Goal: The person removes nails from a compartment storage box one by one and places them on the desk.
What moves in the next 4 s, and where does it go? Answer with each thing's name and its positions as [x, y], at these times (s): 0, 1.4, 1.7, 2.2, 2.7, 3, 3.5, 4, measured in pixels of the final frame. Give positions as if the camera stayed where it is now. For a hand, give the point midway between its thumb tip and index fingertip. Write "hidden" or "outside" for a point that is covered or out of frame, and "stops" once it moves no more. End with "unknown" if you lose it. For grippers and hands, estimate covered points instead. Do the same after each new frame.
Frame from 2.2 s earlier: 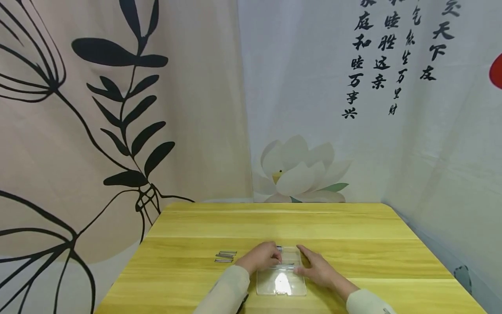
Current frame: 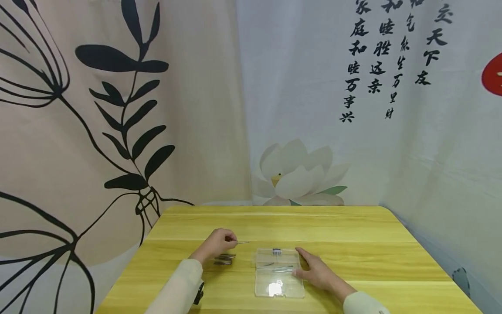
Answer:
thin metal nail: [242, 242] [225, 257] stops
left hand: [232, 243] [217, 259] [216, 258] [219, 255] [231, 250] [241, 248] [259, 250] [272, 255]

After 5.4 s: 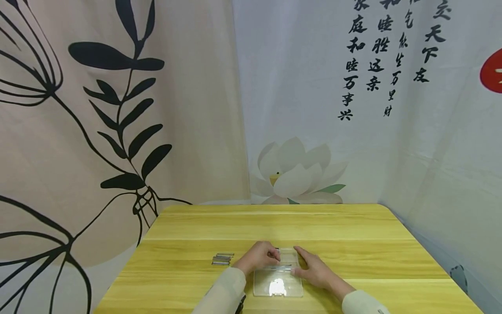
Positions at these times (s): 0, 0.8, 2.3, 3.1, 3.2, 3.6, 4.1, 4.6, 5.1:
thin metal nail: hidden hidden hidden hidden hidden hidden [263, 246] [239, 246] [223, 259]
left hand: [274, 263] [275, 264] [273, 265] [272, 263] [271, 258] [268, 249] [253, 246] [232, 247] [217, 258]

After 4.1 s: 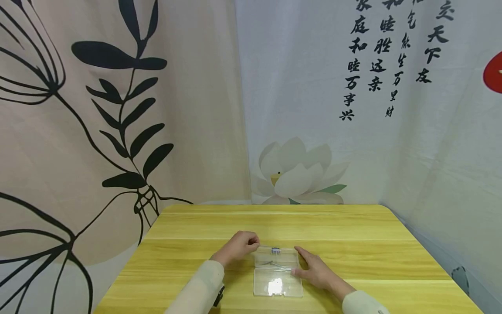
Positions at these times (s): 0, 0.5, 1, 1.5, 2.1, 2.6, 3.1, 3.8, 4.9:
thin metal nail: [264, 246] [239, 246] [224, 258] [223, 263] [222, 265] stops
left hand: [254, 246] [233, 246] [218, 257] [217, 262] [217, 264] [219, 260] [234, 254] [260, 253] [270, 263]

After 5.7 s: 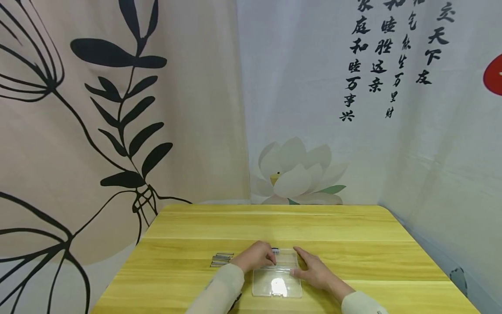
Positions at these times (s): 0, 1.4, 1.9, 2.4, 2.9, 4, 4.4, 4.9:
thin metal nail: hidden hidden [273, 253] [267, 247] [255, 242] [229, 245] [226, 247] [226, 252]
left hand: [270, 265] [268, 255] [265, 252] [257, 246] [246, 242] [219, 244] [217, 247] [218, 249]

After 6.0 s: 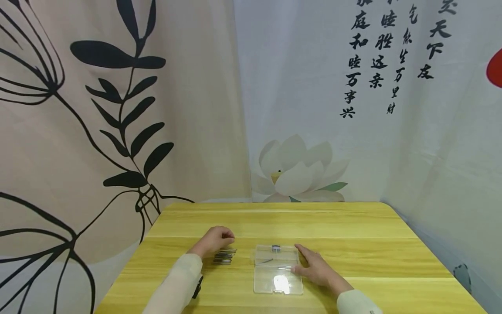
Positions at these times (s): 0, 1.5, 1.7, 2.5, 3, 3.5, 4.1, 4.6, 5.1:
left hand: [230, 239] [270, 252] [272, 254] [274, 261] stops

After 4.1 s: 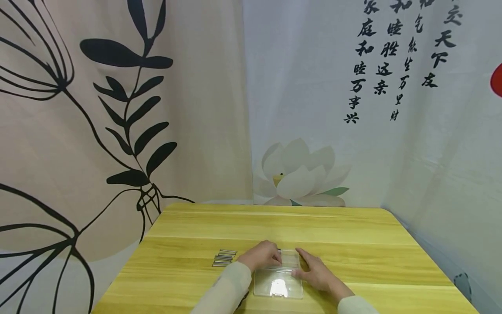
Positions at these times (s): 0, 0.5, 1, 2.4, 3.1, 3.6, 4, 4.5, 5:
thin metal nail: [286, 265] [287, 265] [287, 266] [254, 242] [234, 246] [227, 252] stops
left hand: [277, 265] [276, 265] [275, 264] [243, 243] [224, 247] [216, 252] [215, 254] [214, 254] [219, 250]

